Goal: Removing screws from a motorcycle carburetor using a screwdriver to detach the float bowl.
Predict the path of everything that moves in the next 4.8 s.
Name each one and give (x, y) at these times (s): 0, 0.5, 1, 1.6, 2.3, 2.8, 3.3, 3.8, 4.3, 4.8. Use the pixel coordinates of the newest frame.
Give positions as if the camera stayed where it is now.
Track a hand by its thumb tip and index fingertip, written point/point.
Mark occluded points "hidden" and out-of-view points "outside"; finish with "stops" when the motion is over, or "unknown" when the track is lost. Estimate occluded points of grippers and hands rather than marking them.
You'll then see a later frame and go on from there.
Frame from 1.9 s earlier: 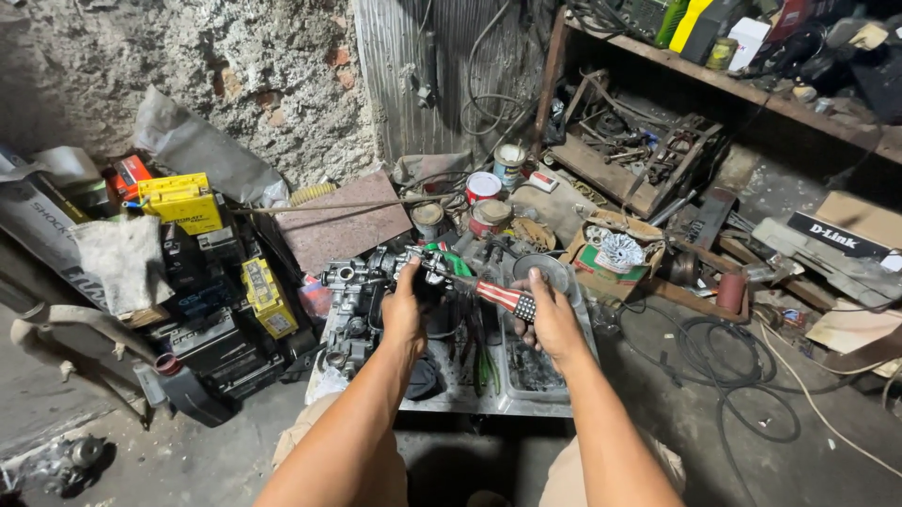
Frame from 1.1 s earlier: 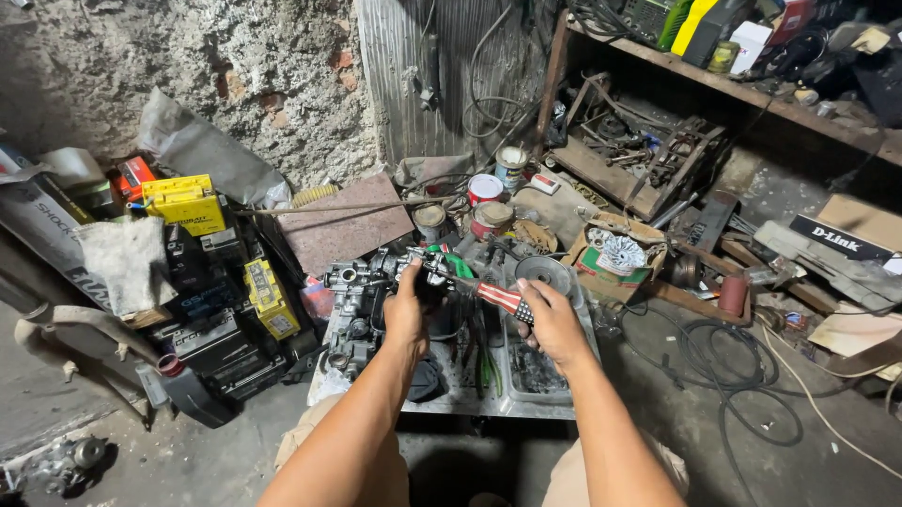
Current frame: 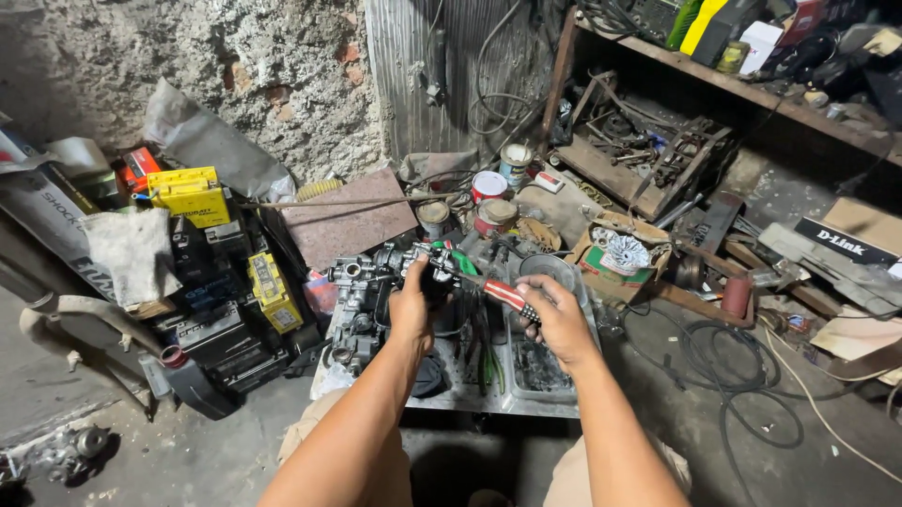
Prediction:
right hand: (520, 288)/(516, 283) (519, 291)/(516, 284) (521, 290)/(517, 283) (523, 288)/(523, 273) (523, 283)/(518, 278) (527, 282)/(519, 276) (538, 275)/(517, 281) (529, 282)/(519, 281) stops

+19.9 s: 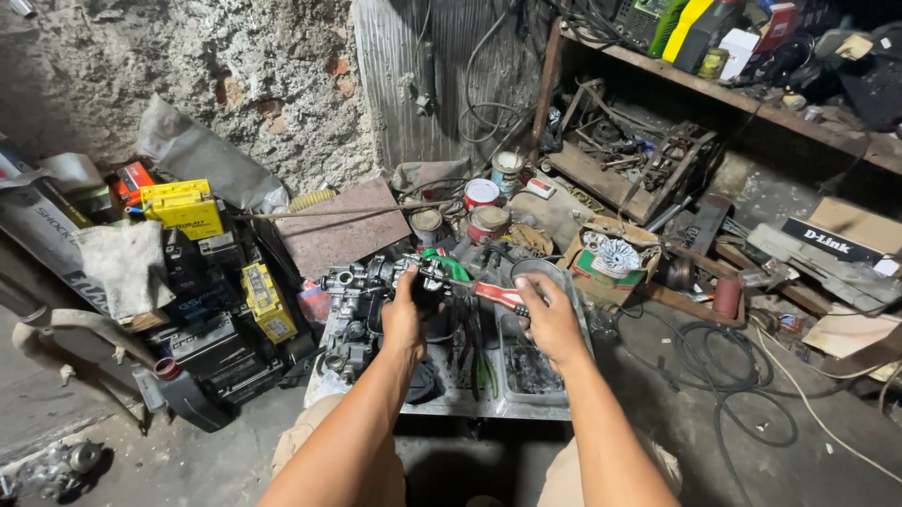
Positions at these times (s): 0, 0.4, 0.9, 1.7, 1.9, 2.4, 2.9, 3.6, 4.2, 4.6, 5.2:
right hand: (520, 280)/(513, 280) (517, 281)/(515, 282) (517, 278)/(531, 257) (511, 287)/(512, 277) (522, 282)/(514, 278) (523, 280)/(516, 279) (515, 285)/(520, 272) (519, 282)/(515, 281) stops

